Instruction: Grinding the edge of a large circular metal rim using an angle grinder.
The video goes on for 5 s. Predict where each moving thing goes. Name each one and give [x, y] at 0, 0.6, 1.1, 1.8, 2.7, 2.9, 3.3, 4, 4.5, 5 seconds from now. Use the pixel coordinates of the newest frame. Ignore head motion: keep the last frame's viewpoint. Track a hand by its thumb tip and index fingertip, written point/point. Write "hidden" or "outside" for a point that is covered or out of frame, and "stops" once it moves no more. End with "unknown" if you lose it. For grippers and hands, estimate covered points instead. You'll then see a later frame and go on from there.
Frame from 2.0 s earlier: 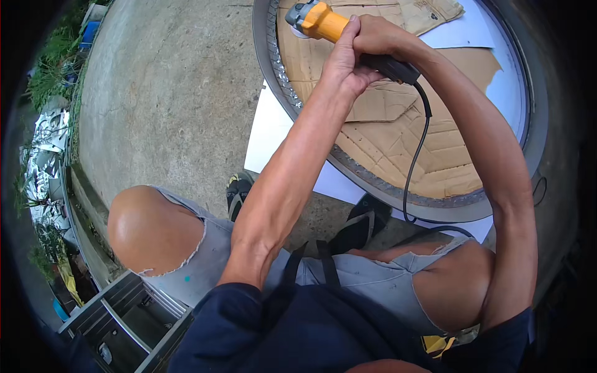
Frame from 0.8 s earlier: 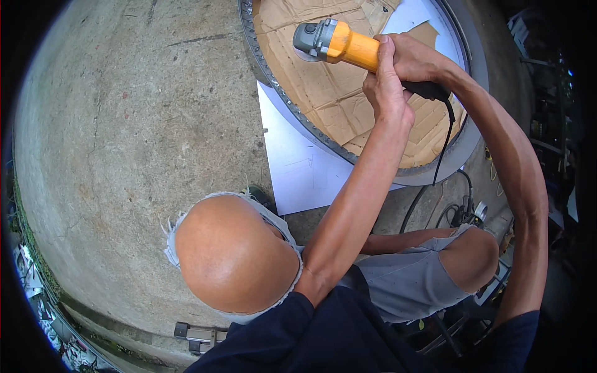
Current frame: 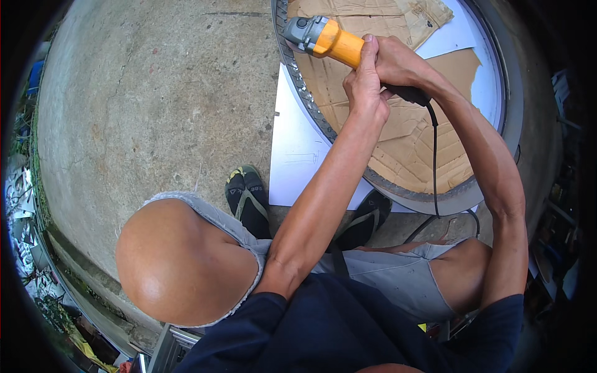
orange corded angle grinder: [348, 48] [347, 48] [346, 46] [342, 45] [340, 45] [340, 45] [338, 46] [341, 38] stops
left hand: [369, 38]/[375, 51] [368, 39]/[375, 52] [368, 36]/[374, 48] [361, 32]/[372, 46] stops

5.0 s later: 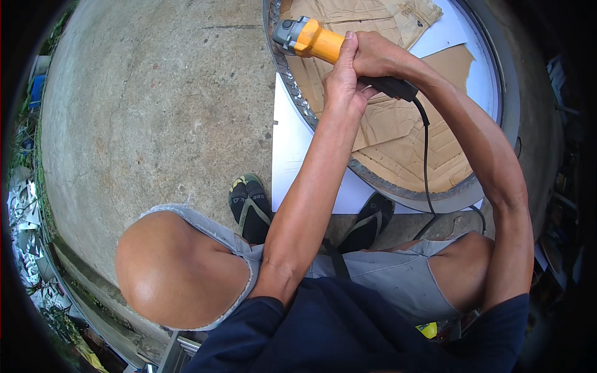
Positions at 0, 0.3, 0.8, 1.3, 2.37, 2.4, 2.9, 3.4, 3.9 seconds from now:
left hand: [349, 34]/[359, 48] [353, 35]/[361, 48] [357, 43]/[367, 58] [355, 42]/[368, 56] [354, 39]/[364, 51] [354, 40]/[364, 52] [351, 33]/[363, 44] [347, 32]/[358, 45] [347, 30]/[357, 43]

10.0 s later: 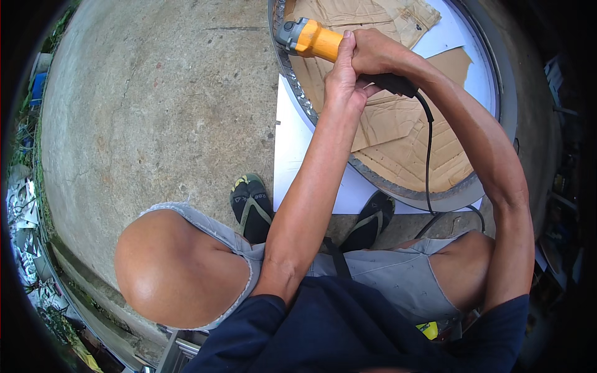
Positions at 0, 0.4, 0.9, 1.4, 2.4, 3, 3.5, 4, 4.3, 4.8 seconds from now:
orange corded angle grinder: [328, 45] [331, 48] [333, 39] [327, 48] [397, 10] [369, 27] [356, 41] [337, 43] [336, 39] [334, 36]
left hand: [347, 33]/[362, 46] [348, 35]/[363, 50] [351, 28]/[364, 43] [344, 38]/[357, 51] [428, 14]/[415, 26] [396, 18]/[393, 34] [374, 25]/[382, 44] [354, 28]/[366, 47] [353, 24]/[366, 44] [349, 20]/[364, 40]
right hand: [350, 62]/[354, 55] [352, 65]/[355, 57] [355, 60]/[355, 50] [346, 68]/[350, 58] [411, 43]/[406, 35] [387, 48]/[392, 46] [370, 60]/[376, 51] [354, 61]/[359, 54] [351, 56]/[359, 51] [350, 51]/[355, 44]

